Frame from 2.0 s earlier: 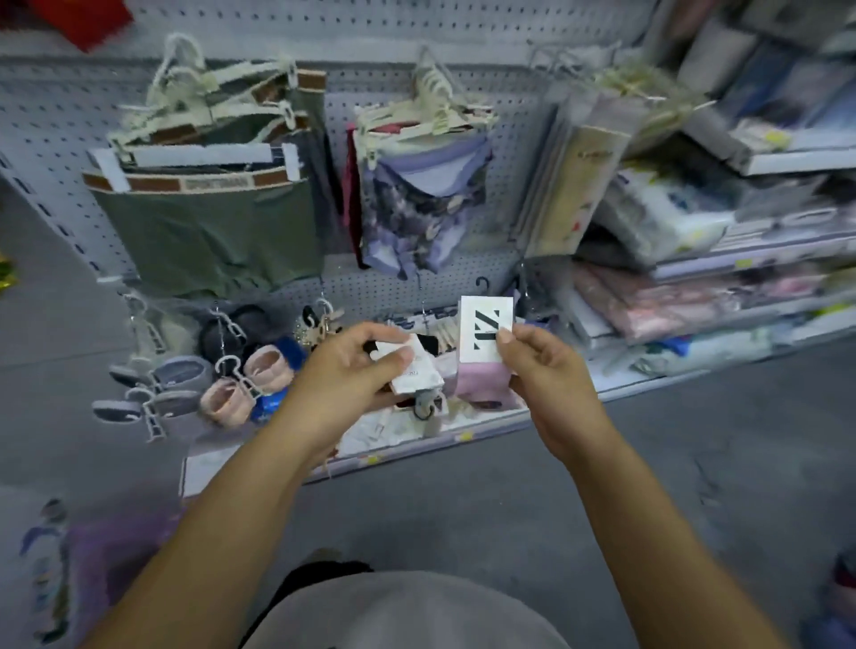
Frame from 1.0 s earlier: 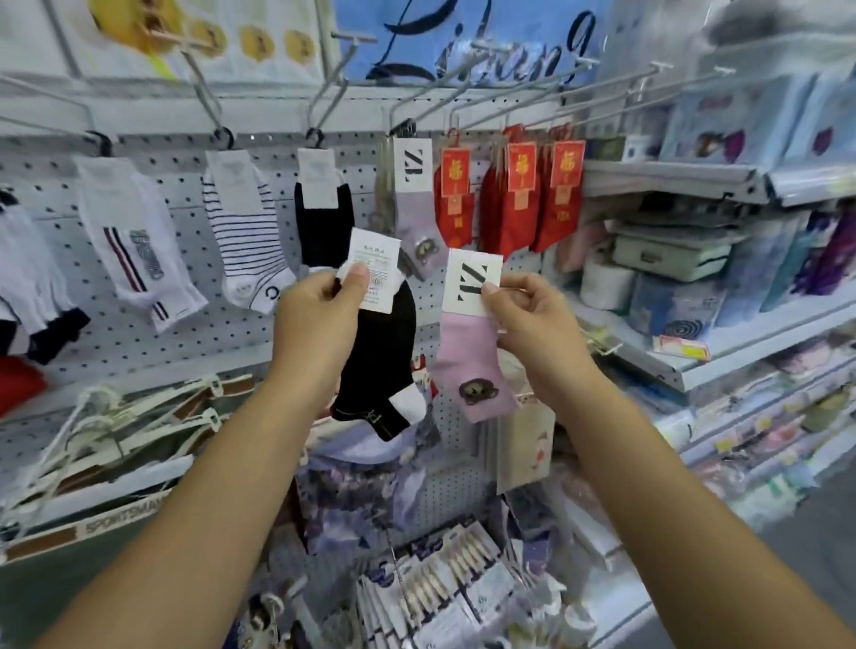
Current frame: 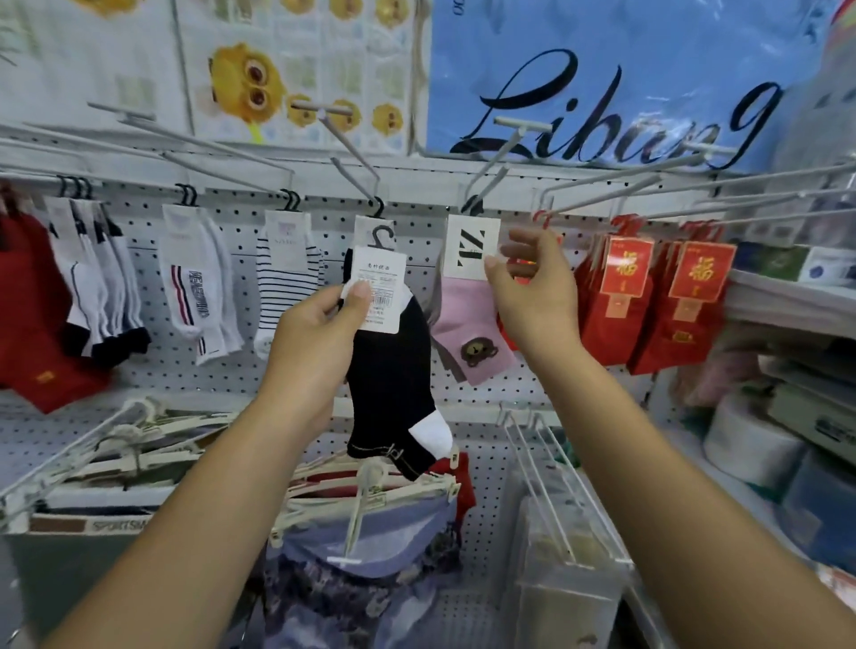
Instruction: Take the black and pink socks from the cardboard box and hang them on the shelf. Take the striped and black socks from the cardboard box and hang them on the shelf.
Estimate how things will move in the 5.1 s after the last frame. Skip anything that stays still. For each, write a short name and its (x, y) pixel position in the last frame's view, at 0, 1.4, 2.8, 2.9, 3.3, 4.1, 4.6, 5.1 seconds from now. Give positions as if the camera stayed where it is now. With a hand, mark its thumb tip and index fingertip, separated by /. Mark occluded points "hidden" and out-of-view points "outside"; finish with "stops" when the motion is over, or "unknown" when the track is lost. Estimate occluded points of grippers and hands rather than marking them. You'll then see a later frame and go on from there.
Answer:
black socks with white heel: (392, 364) (378, 301) (297, 354) hidden hidden hidden hidden hidden
left hand: (364, 286)/(383, 286) (359, 190)/(354, 192) outside outside unknown
right hand: (494, 257)/(508, 237) (381, 228)/(387, 226) outside/(16, 626) outside outside outside outside outside

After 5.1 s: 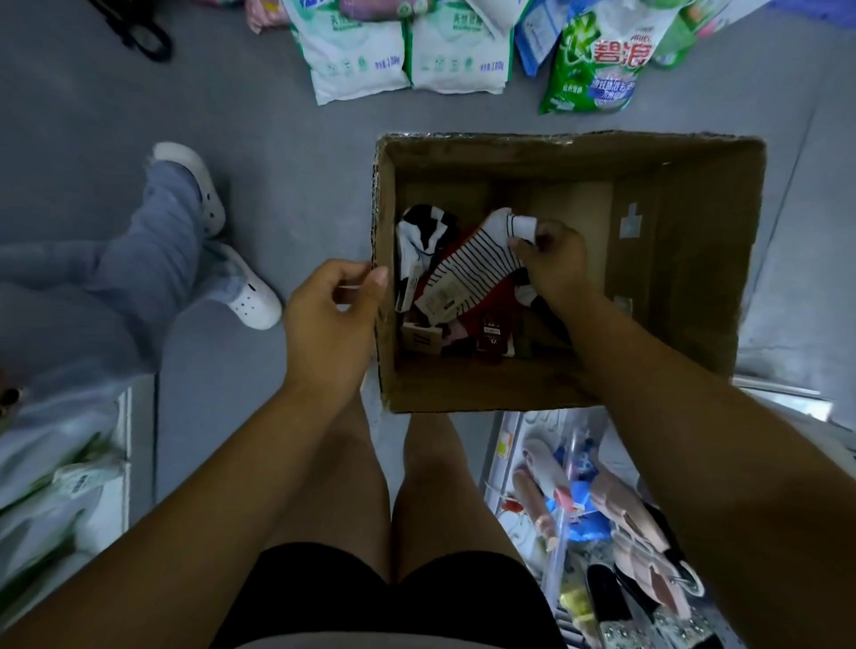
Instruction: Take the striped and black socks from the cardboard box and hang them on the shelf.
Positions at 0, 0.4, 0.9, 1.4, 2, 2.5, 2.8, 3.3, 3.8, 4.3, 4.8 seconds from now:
white socks with black stripes: (471, 268) (544, 280) (457, 265) (463, 273) (495, 241) outside outside outside outside outside hidden
black socks with white heel: (542, 308) (542, 308) (542, 308) (557, 309) (687, 292) outside outside outside outside outside hidden
left hand: (377, 271)/(380, 274) (479, 300)/(496, 342) (471, 269)/(461, 261) (460, 257)/(463, 255) (498, 224)/(496, 206) unknown
right hand: (516, 241)/(523, 235) (574, 278)/(556, 262) (605, 304)/(616, 291) (544, 288)/(560, 282) (777, 252)/(735, 269) outside outside outside outside unknown

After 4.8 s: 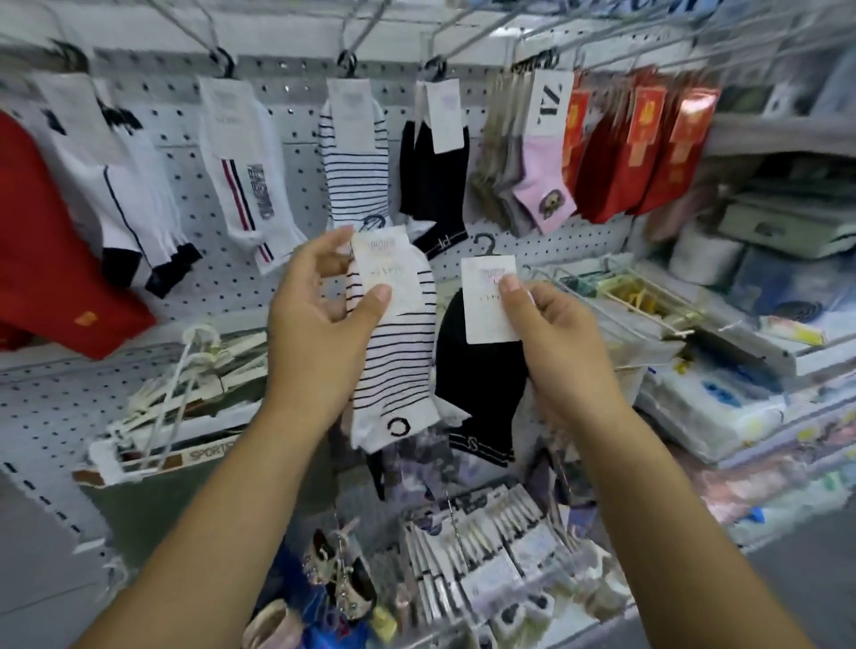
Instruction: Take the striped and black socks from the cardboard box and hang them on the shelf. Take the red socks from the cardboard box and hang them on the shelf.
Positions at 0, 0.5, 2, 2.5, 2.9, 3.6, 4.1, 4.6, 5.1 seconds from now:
white socks with black stripes: (395, 341) (368, 234) (358, 176) stops
black socks with white heel: (481, 361) (465, 194) (433, 180) stops
left hand: (384, 286)/(355, 233) (368, 176)/(352, 161) (330, 133)/(314, 124) (297, 405)/(246, 373) outside unknown
right hand: (508, 273)/(484, 305) (493, 99)/(491, 111) (447, 150)/(461, 119) (327, 393)/(303, 351) outside outside outside outside outside

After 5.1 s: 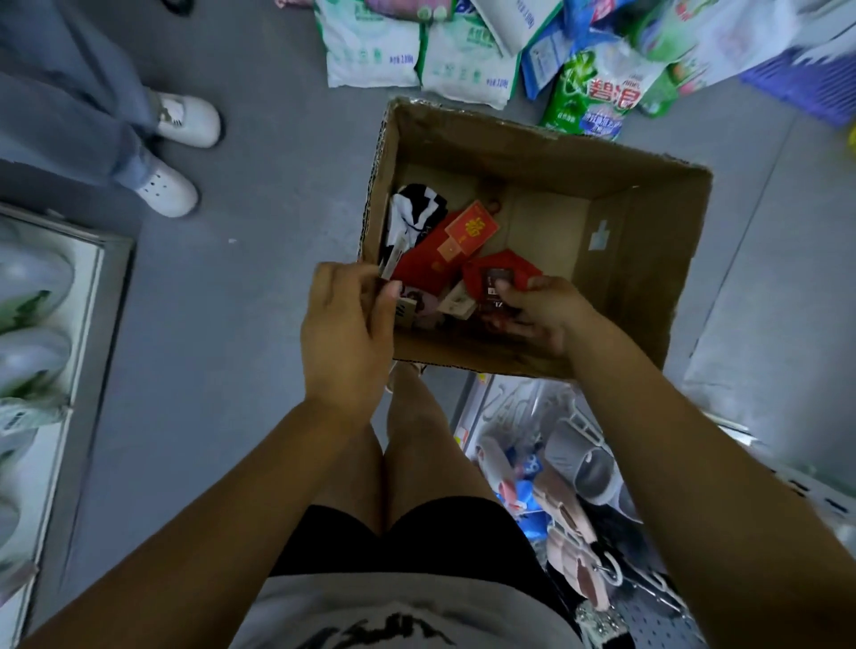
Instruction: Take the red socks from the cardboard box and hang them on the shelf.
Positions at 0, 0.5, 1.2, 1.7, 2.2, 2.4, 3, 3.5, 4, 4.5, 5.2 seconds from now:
red socks with dark brown label: (499, 281) (456, 249) (418, 230) (449, 220) (618, 346) (681, 521) hidden hidden outside hidden hidden
red socks with red and gold label: (445, 249) (445, 249) (464, 239) (503, 256) (794, 557) outside hidden hidden hidden hidden hidden
left hand: (393, 284)/(376, 274) (464, 279)/(466, 273) (418, 255)/(422, 259) (452, 257)/(411, 219) (687, 333)/(662, 353) outside unknown
right hand: (493, 290)/(500, 287) (492, 260)/(489, 280) (471, 227)/(488, 224) (522, 246)/(539, 247) (829, 477)/outside outside unknown

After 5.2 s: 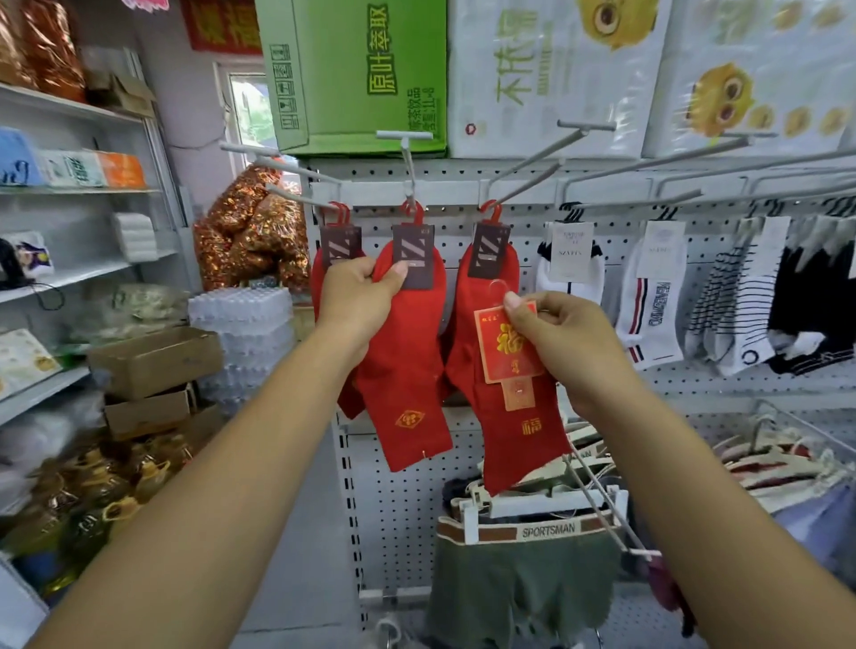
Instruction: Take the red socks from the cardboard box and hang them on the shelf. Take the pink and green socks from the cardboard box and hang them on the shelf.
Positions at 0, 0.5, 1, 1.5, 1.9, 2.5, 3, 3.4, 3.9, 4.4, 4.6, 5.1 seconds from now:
red socks with dark brown label: (407, 348) (411, 330) (413, 332) (413, 332) (413, 332) (413, 332) (413, 332) (413, 332) (413, 332) (413, 332) (413, 332) hidden
red socks with red and gold label: (518, 395) (551, 412) (746, 439) outside outside outside outside outside outside outside outside hidden
left hand: (403, 263)/(405, 278) (408, 279)/(390, 288) (759, 412)/(731, 424) outside outside outside outside outside outside outside outside outside
right hand: (508, 293)/(504, 309) (542, 312)/(539, 327) (836, 331)/(786, 357) outside outside outside outside outside outside outside outside outside

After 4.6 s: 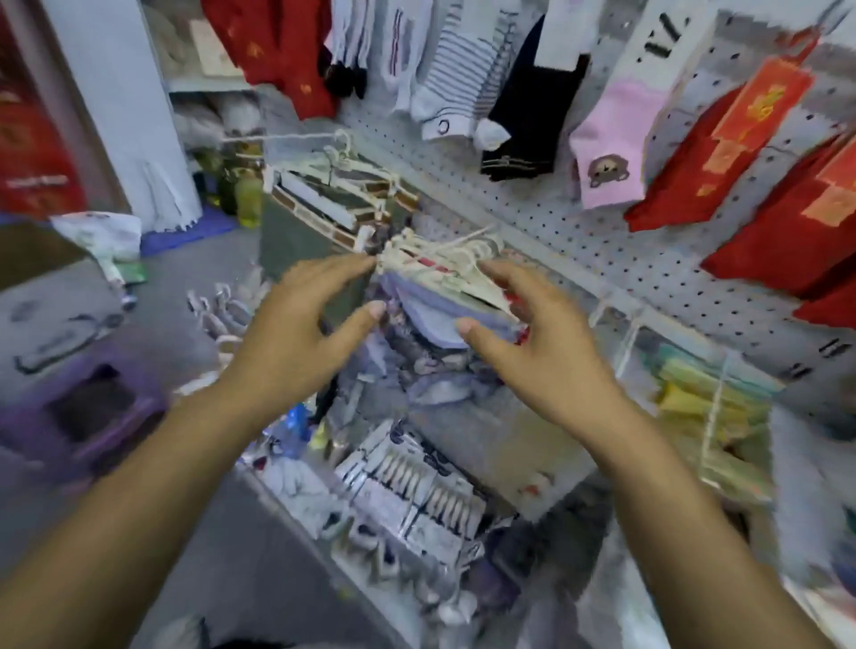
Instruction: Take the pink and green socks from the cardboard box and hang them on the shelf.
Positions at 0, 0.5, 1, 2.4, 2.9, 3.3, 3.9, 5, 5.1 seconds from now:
green bear socks with white label: hidden hidden hidden (9, 352) outside outside outside outside outside
left hand: (381, 304)/(372, 264) outside outside outside outside outside outside outside outside/(12, 246)
right hand: (466, 318)/(478, 261) (135, 404)/(159, 369) (20, 331)/(46, 315) (6, 346)/(12, 349) outside outside outside outside outside

